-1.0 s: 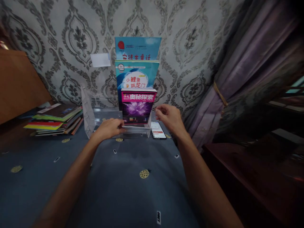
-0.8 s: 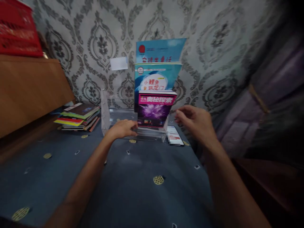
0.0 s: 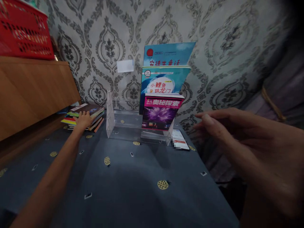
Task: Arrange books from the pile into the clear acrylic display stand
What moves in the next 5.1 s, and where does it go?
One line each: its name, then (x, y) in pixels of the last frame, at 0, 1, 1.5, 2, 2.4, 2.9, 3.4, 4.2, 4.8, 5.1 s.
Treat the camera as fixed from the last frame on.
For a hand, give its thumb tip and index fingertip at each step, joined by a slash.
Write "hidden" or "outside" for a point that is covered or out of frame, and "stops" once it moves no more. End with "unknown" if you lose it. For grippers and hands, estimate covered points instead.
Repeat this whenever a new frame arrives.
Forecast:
dark blue paperback with gold title and brown back cover: (89, 111) (86, 117) (83, 131) (88, 151) (113, 165) (139, 173) (144, 176) (143, 182) (138, 183) (139, 182)
left hand: (95, 116)/(91, 113) (85, 127)/(87, 123) (76, 149)/(81, 140) (88, 167)/(95, 160) (131, 183)/(134, 174) (166, 217)/(168, 199) (134, 160)/(139, 155) (136, 167)/(139, 163) (129, 158)/(132, 156) (134, 162)/(134, 157)

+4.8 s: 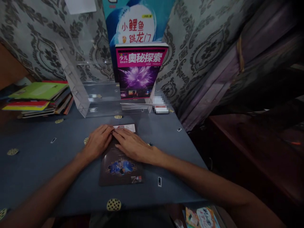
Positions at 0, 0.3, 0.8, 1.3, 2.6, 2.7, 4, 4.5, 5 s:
dark blue paperback with gold title and brown back cover: (121, 155) (121, 154) (108, 151) (108, 148) (108, 148) (107, 148) (113, 139) (114, 140) (116, 140)
left hand: (111, 133)/(115, 131) (117, 136)/(116, 131) (119, 134)/(120, 128) (131, 141)/(127, 140) (132, 141)/(127, 140) (131, 143)/(127, 140) (131, 159)/(124, 140) (128, 159)/(126, 148) (124, 157)/(126, 148)
right hand: (115, 144)/(111, 134) (132, 132)/(127, 129) (136, 125)/(130, 126) (138, 121)/(134, 123) (136, 129)/(132, 131) (134, 132)/(132, 133) (132, 133)/(126, 130) (133, 132)/(126, 131) (134, 134)/(127, 136)

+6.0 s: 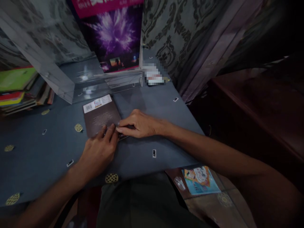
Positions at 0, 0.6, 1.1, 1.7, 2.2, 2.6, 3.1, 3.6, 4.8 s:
dark blue paperback with gold title and brown back cover: (104, 120) (105, 125) (109, 134) (125, 162) (106, 115) (115, 84) (113, 46) (118, 75) (121, 76)
left hand: (112, 139)/(118, 132) (83, 123)/(95, 113) (83, 137)/(99, 123) (105, 176)/(115, 155) (79, 116)/(92, 126) (88, 79)/(101, 88) (86, 44)/(99, 57) (104, 73)/(105, 77) (114, 82)/(104, 91)
right hand: (117, 130)/(128, 135) (112, 118)/(111, 119) (107, 115)/(102, 109) (124, 143)/(117, 132) (134, 131)/(125, 118) (135, 93)/(132, 94) (134, 56)/(128, 52) (136, 79)/(133, 72) (143, 78)/(140, 60)

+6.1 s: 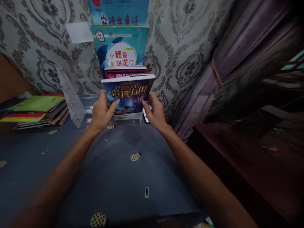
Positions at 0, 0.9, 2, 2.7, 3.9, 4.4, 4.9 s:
dark blue paperback with gold title and brown back cover: (128, 96) (125, 107) (126, 105) stops
left hand: (118, 101)/(113, 95) (116, 103)/(112, 101) (116, 107)/(112, 105) stops
right hand: (142, 101)/(141, 91) (139, 109)/(137, 106) (140, 108)/(138, 101) (141, 107)/(138, 102) (135, 108)/(134, 108) (135, 109)/(133, 107) (135, 109)/(133, 106)

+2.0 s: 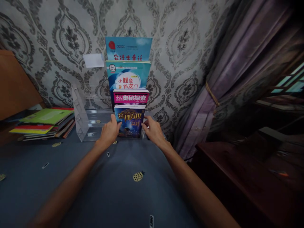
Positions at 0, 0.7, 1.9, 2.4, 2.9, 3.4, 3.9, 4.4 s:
right hand: (143, 124)/(141, 118) (143, 123)/(141, 119) (138, 125)/(137, 125) (138, 125)/(135, 123) (138, 126)/(135, 122) (137, 126)/(136, 123) (138, 124)/(141, 119) (138, 127)/(141, 118)

